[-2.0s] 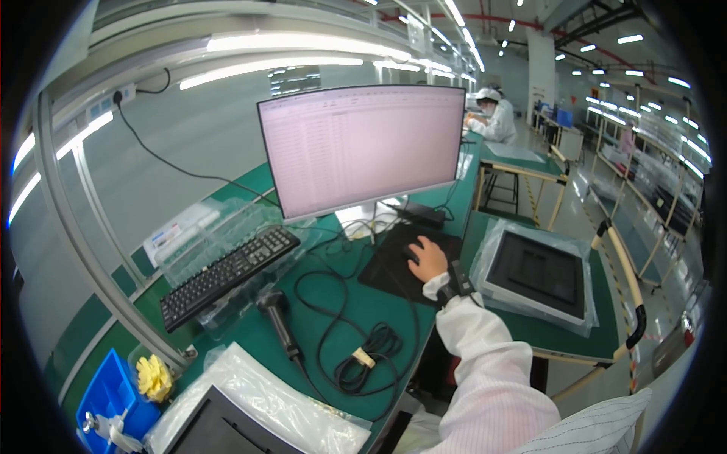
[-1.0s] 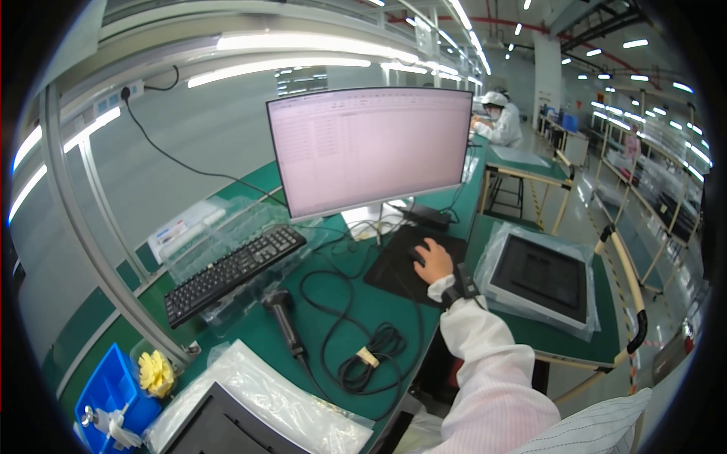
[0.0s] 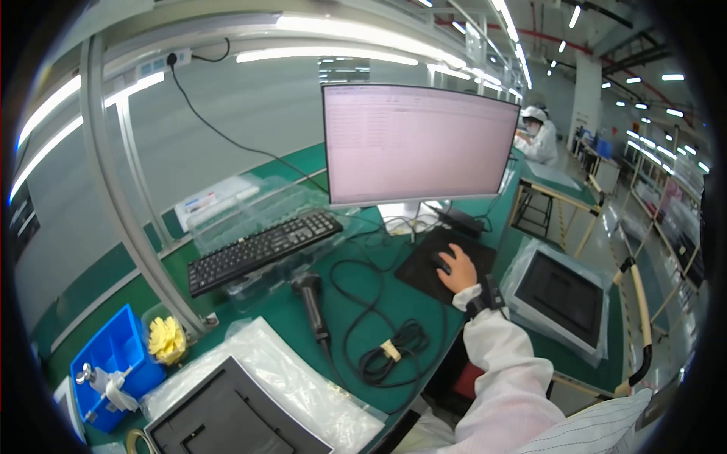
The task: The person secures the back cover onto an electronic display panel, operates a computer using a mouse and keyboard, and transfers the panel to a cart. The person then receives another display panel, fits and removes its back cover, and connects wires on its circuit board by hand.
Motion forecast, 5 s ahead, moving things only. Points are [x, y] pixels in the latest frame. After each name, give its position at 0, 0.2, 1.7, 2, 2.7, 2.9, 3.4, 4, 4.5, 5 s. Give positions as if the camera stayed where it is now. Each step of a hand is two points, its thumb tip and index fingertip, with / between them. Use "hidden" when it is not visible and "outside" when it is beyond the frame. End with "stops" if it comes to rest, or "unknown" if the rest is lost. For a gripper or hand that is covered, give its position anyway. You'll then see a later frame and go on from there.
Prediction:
black computer mouse: [445, 260] [445, 261] [449, 260] [446, 259] [439, 257] [463, 259] [453, 261] [450, 255] [451, 251] [458, 249]
right hand: [440, 271]/[442, 256] [440, 273]/[442, 256] [443, 265]/[449, 252] [442, 262]/[448, 254] [432, 260]/[439, 257] [455, 260]/[460, 255] [447, 261]/[452, 254] [455, 254]/[457, 246] stops

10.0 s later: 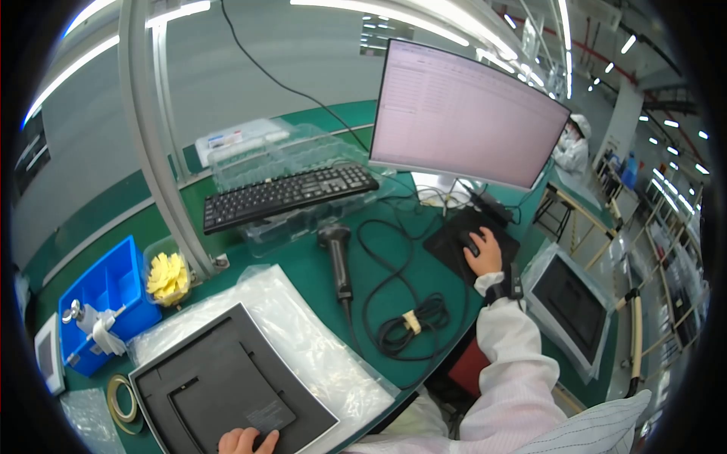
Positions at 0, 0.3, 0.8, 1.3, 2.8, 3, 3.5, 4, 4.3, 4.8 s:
white display panel with black back cover: [223, 392] [223, 392] [223, 392] [223, 392] [229, 386] [234, 384] [238, 380] [234, 384] [234, 384] [233, 393]
clear plastic bag: [298, 344] [298, 344] [298, 344] [298, 344] [320, 332] [324, 333] [293, 418] [289, 427] [298, 431] outside
left hand: outside/[272, 431] outside/[268, 431] outside/[271, 440] outside/[155, 449] [181, 424]/[174, 428] [179, 419]/[174, 425] [190, 438]/[189, 445] [186, 432]/[195, 439] [181, 416]/[189, 433] [176, 433]/[195, 439]
right hand: [467, 251]/[472, 237] [465, 251]/[470, 236] [478, 238]/[481, 225] [351, 354]/[344, 335] [341, 345]/[335, 350] [342, 350]/[338, 353] [373, 370]/[376, 374] [390, 374]/[382, 375] [394, 372]/[395, 376] [358, 453]/outside

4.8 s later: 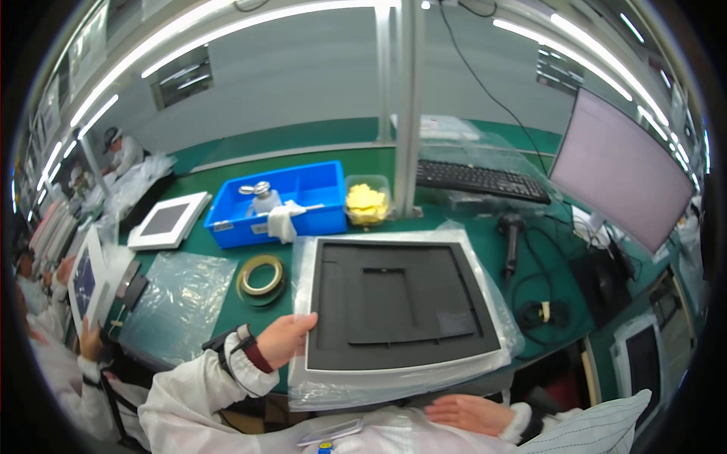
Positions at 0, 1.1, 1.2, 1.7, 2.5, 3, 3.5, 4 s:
white display panel with black back cover: [395, 303] [406, 325] [408, 325] [486, 322] [682, 340] [651, 365] stops
clear plastic bag: [392, 380] [387, 403] [391, 404] [543, 369] [662, 346] [634, 371] stops
left hand: [312, 317]/[324, 331] [314, 364]/[320, 378] [315, 366]/[320, 380] [320, 372]/[331, 386] [356, 354]/[365, 369] [360, 353]/[367, 367] [356, 351]/[362, 364] [350, 358]/[358, 371]
right hand: [456, 399]/[433, 406] [442, 359]/[425, 354] [445, 358]/[429, 354] [538, 360]/[528, 362] [676, 361]/[674, 361] [642, 385]/[640, 383] [641, 375]/[638, 373] [633, 382]/[623, 381]

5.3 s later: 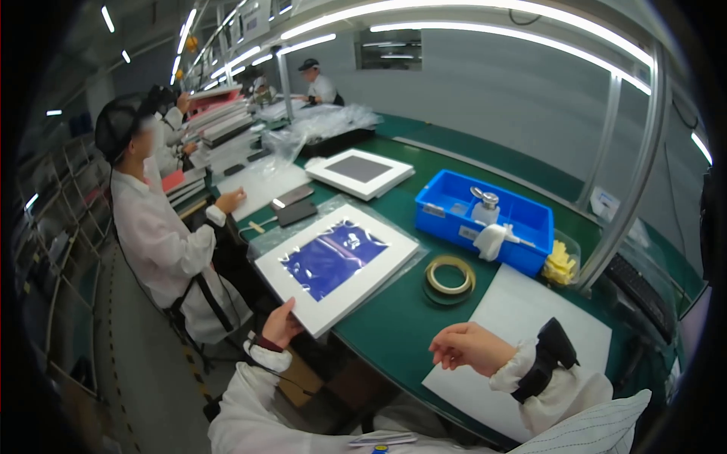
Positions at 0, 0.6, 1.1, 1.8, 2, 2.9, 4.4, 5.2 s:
white display panel with blue screen film: [334, 260] [331, 258] [311, 235] [250, 196] [281, 188] [383, 223] [387, 251] [588, 317]
clear plastic bag: [381, 284] [381, 284] [366, 280] [377, 236] [542, 267] [688, 331] [529, 357] outside
left hand: [291, 299]/[300, 301] [292, 286]/[300, 279] [258, 271]/[274, 259] [169, 270]/[201, 249] [178, 267]/[215, 246] [265, 268]/[296, 248] [276, 274]/[302, 274] [508, 336]/[533, 304]
right hand: [438, 338]/[433, 352] [354, 374]/[348, 377] [312, 348]/[320, 336] [477, 215]/[466, 154] [684, 202]/[678, 181] [661, 240]/[659, 240] [517, 408]/[532, 373] [588, 372]/[597, 367]

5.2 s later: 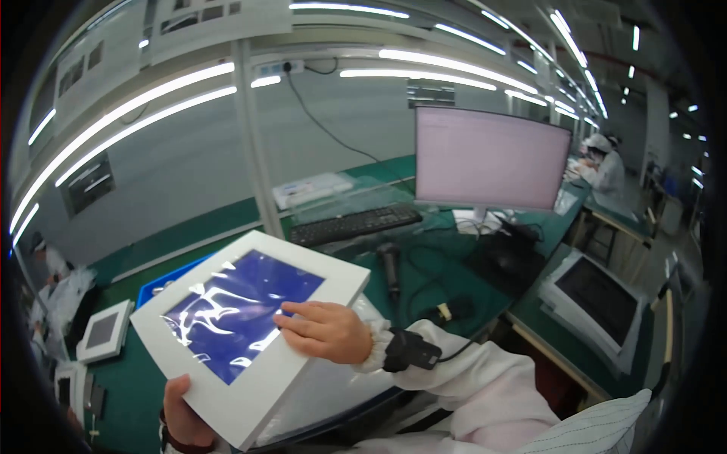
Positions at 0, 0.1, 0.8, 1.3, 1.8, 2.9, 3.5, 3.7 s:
white display panel with blue screen film: [242, 314] [259, 297] [279, 229] [295, 337] [313, 355] [304, 358] [288, 361] [311, 401]
black plastic back cover: hidden hidden [274, 230] [296, 337] [312, 355] [307, 359] [294, 345] [291, 340]
left hand: [185, 378]/[207, 341] [175, 362]/[204, 336] [223, 338]/[232, 316] [223, 355]/[233, 351] [251, 368]/[254, 365] [253, 386]/[243, 383] [250, 379]/[238, 371] [240, 365]/[239, 357]
right hand: [300, 339]/[294, 332] [312, 327]/[309, 320] [336, 289]/[332, 273] [392, 322]/[382, 321] [396, 351]/[397, 352] [288, 319]/[293, 314] [279, 296]/[277, 292] [277, 291]/[274, 284]

